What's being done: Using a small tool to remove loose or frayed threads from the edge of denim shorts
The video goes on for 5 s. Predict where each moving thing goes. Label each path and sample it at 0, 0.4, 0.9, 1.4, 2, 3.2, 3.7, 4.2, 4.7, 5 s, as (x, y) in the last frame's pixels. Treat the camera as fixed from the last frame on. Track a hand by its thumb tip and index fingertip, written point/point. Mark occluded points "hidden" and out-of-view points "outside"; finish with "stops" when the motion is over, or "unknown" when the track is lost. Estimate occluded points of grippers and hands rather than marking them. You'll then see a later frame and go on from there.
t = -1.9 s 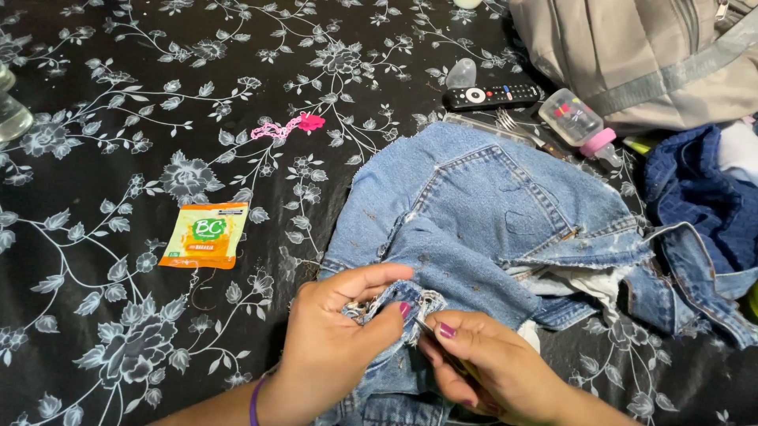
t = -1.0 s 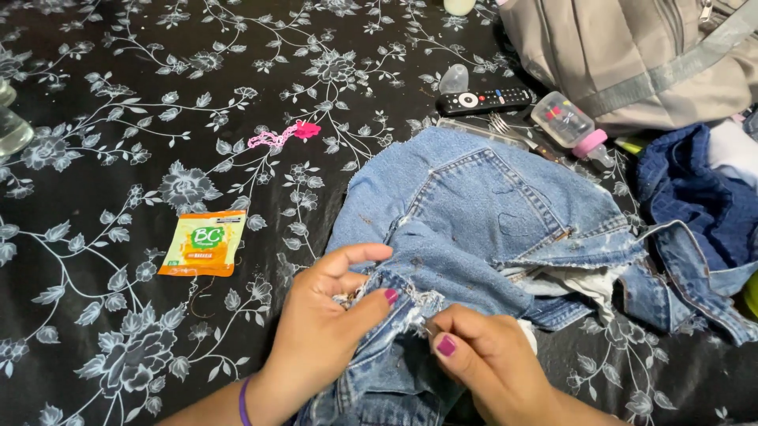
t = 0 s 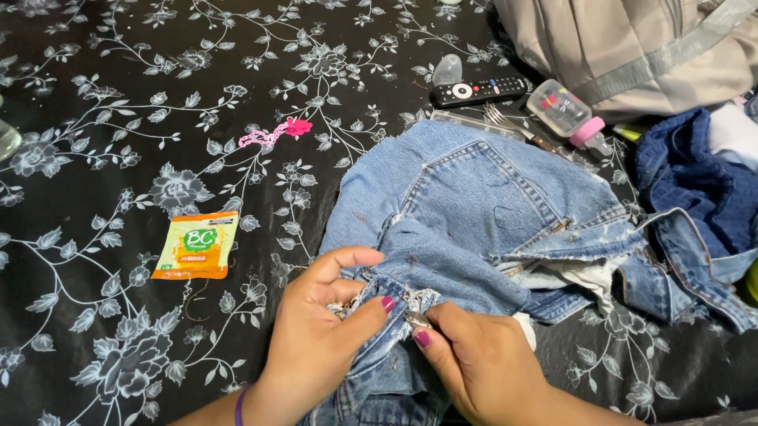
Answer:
small yellow-handled metal thread snips: (423, 322) (423, 321) (423, 324) (422, 327) (421, 330) (416, 329) (431, 338) stops
left hand: (383, 303)/(383, 265) (389, 304)/(386, 265) (384, 303)/(384, 266) (387, 305)/(387, 266) (387, 305)/(387, 266) (387, 321)/(390, 305) (389, 302)/(373, 319) (394, 309)/(361, 331) (393, 311)/(374, 333) (393, 309)/(385, 331)
right hand: (424, 337)/(432, 332) (423, 336)/(432, 331) (423, 337)/(438, 339) (421, 340)/(438, 340) (420, 346)/(436, 342) (409, 347)/(432, 342) (417, 354)/(416, 332) (412, 354)/(422, 340) stops

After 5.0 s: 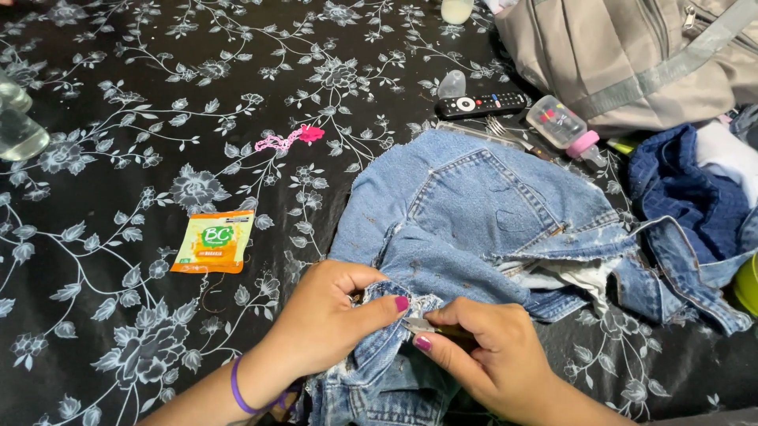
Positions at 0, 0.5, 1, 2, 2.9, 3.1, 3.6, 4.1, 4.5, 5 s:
left hand: (403, 300)/(396, 321) (407, 302)/(404, 317) (407, 302)/(413, 309) (408, 304)/(404, 319) (406, 308)/(392, 327) (408, 305)/(396, 324) (412, 310)/(403, 326) (405, 302)/(382, 325) (405, 304)/(389, 325) (408, 307)/(402, 323)

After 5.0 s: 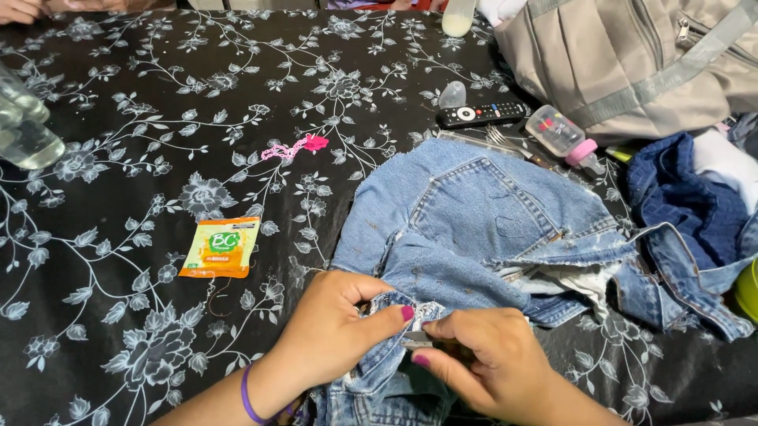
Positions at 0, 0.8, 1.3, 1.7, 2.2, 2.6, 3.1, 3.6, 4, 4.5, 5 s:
small yellow-handled metal thread snips: (431, 343) (431, 345) (431, 349) (423, 347) (427, 344) (429, 346) (433, 347) (431, 349) (427, 356) (419, 355) (423, 372)
left hand: (409, 311)/(403, 326) (408, 307)/(403, 322) (409, 313)/(388, 336) (405, 312)/(370, 333) (407, 305)/(397, 326) (407, 305)/(370, 329) (406, 307)/(368, 330) (406, 311)/(361, 328) (410, 316)/(367, 331) (411, 320)/(364, 331) (406, 286)/(396, 312)
right hand: (417, 357)/(430, 338) (418, 359)/(429, 341) (419, 364)/(430, 343) (413, 364)/(424, 343) (420, 357)/(430, 341) (419, 360)/(429, 342) (423, 362)/(432, 347) (417, 363)/(427, 348) (412, 373)/(428, 349) (415, 369)/(426, 355) (405, 393)/(409, 340)

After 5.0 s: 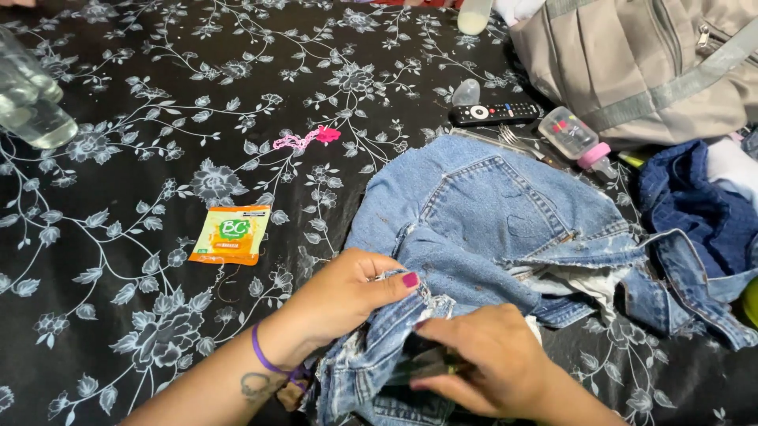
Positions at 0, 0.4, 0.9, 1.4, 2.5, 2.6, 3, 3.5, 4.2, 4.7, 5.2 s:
small yellow-handled metal thread snips: (434, 364) (416, 368) (427, 356) (421, 366) (418, 358) (429, 350) (436, 341) (433, 348) (448, 341) (445, 334) (437, 329)
left hand: (417, 279)/(406, 305) (421, 283)/(420, 306) (417, 309)/(403, 302) (400, 327)/(392, 319) (388, 308)/(397, 316) (391, 310)/(398, 315) (404, 321)/(412, 320) (406, 323)/(424, 324) (422, 316)/(433, 308) (425, 315)/(440, 304) (418, 315)/(435, 309)
right hand: (414, 385)/(420, 333) (439, 356)/(410, 331) (455, 336)/(426, 320) (441, 345)/(415, 327) (437, 343)/(412, 327) (425, 346)/(413, 331) (430, 356)/(443, 343) (424, 363)/(436, 347) (430, 360)/(441, 340) (434, 355)/(441, 338) (427, 348)/(436, 337)

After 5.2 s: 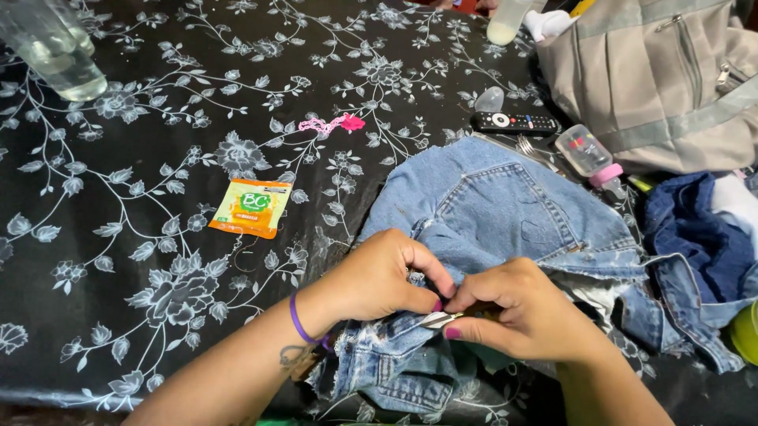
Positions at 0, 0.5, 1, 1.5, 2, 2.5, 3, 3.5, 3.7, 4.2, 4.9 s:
light blue denim shorts: (483, 251) (482, 255) (480, 254) (481, 254) (485, 254) (483, 253) (483, 254) (489, 228) (485, 234) (494, 243) (487, 243)
small yellow-handled metal thread snips: (456, 315) (449, 321) (444, 323) (449, 317) (455, 320) (456, 321) (446, 326) (467, 286) (469, 288) (463, 272) (461, 271)
left hand: (435, 302)/(452, 298) (437, 307)/(457, 297) (435, 312)/(458, 304) (439, 296)/(453, 271) (430, 305)/(447, 281) (433, 307)/(448, 282) (438, 312)/(451, 285) (400, 223)/(348, 243) (434, 283)/(397, 207) (430, 256)/(436, 229) (434, 263)/(431, 235)
right hand: (446, 331)/(454, 323) (443, 334)/(453, 331) (443, 332)/(456, 335) (448, 325)/(463, 329) (452, 328)/(465, 331) (445, 336)/(462, 333) (450, 326)/(465, 335) (470, 265)/(476, 275) (467, 269)/(472, 278) (460, 282)/(468, 277) (463, 279)/(466, 282)

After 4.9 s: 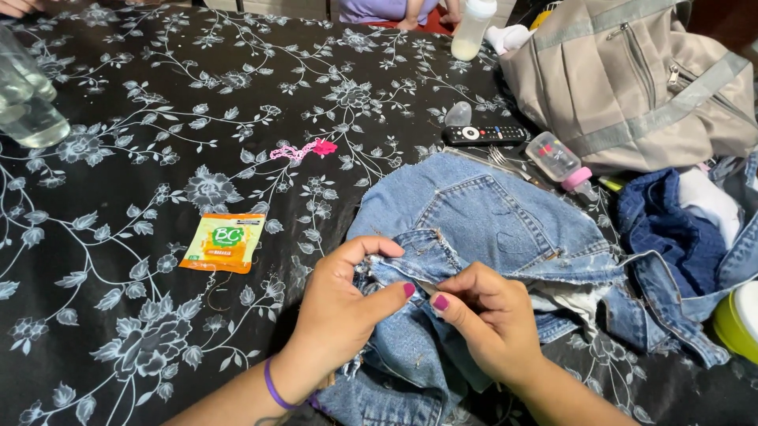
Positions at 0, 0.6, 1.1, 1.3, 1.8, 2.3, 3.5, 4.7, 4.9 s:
small yellow-handled metal thread snips: (435, 291) (438, 292) (435, 291) (433, 296) (439, 296) (437, 293) (437, 297) (477, 295) (440, 314)
left hand: (406, 285)/(401, 257) (405, 284)/(395, 257) (409, 289)/(400, 262) (415, 295)/(408, 267) (406, 286)/(393, 259) (412, 292)/(400, 265) (416, 302)/(407, 268) (421, 311)/(411, 264) (417, 310)/(406, 264)
right hand: (436, 299)/(440, 301) (437, 303)/(444, 300) (436, 301)/(445, 303) (435, 305)/(440, 307) (439, 307)/(448, 307) (439, 303)/(447, 304) (437, 305)/(449, 306) (481, 300)/(512, 305) (441, 321)/(478, 325)

